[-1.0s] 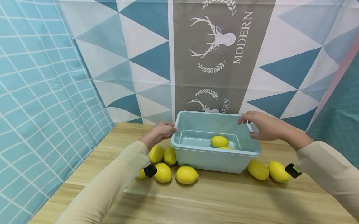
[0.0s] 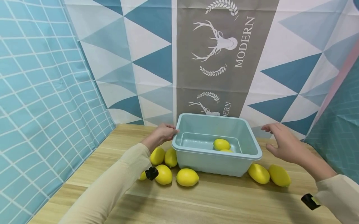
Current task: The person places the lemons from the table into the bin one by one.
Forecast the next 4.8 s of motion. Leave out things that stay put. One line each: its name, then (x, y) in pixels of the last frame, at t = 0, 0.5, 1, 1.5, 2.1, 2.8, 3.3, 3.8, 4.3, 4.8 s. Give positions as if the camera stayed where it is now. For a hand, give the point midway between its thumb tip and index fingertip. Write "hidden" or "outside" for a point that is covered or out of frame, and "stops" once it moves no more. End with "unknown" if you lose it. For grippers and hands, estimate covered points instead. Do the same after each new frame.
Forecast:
yellow lemon: (259, 174) (259, 174) (259, 174) (259, 174) (259, 174) (259, 173) (258, 174) (257, 177) (257, 189) (259, 191)
right hand: (263, 138) (263, 143) (259, 150) (256, 158) (254, 163) (251, 169) (250, 173) (250, 180) (252, 193) (253, 197)

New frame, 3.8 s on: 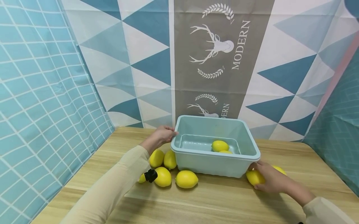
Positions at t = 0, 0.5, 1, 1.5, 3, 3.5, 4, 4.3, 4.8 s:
yellow lemon: (256, 177) (255, 189) (257, 192) (258, 195) (247, 196) (245, 195) (243, 194) (241, 191) (240, 187)
right hand: (249, 181) (251, 194) (252, 198) (252, 203) (242, 203) (239, 201) (237, 200) (236, 199) (235, 195)

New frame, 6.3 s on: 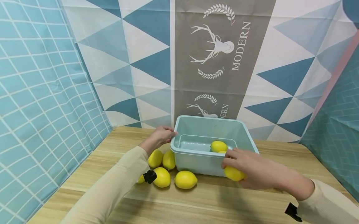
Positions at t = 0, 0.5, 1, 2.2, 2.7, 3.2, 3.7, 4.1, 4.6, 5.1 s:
yellow lemon: (235, 172) (235, 165) (235, 156) (233, 134) (229, 129) (227, 129) (230, 149) stops
right hand: (228, 180) (230, 173) (230, 163) (228, 140) (225, 136) (220, 133) (225, 132) (233, 136) (242, 134) (252, 138)

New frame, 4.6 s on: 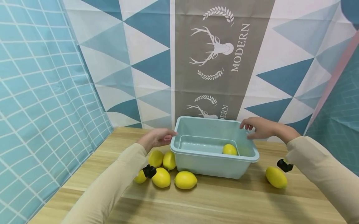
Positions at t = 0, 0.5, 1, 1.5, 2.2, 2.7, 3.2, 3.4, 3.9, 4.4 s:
yellow lemon: (276, 177) (276, 177) (276, 177) (276, 177) (275, 177) (272, 178) (270, 179) (270, 180) (271, 182) (270, 184)
right hand: (241, 134) (252, 138) (261, 149) (267, 163) (274, 174) (268, 177) (266, 181) (266, 183) (264, 185) (262, 188)

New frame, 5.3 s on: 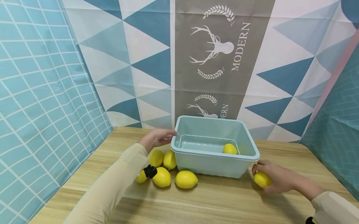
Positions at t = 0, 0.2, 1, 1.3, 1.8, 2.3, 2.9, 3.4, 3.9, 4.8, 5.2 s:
yellow lemon: (264, 180) (264, 176) (266, 164) (267, 161) (268, 159) (267, 155) (268, 148) (265, 143) (260, 137) (243, 130) (238, 129)
right hand: (257, 183) (257, 180) (259, 166) (260, 164) (260, 163) (261, 159) (262, 153) (261, 148) (254, 141) (238, 133) (232, 133)

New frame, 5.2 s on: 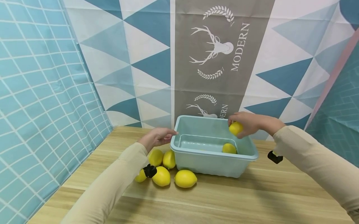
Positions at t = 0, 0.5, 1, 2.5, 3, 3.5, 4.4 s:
yellow lemon: (237, 129) (230, 128) (195, 142) stops
left hand: (173, 135) (173, 135) (173, 135) (173, 133) (172, 131) (172, 130) (175, 146)
right hand: (232, 133) (226, 132) (228, 134) (245, 136) stops

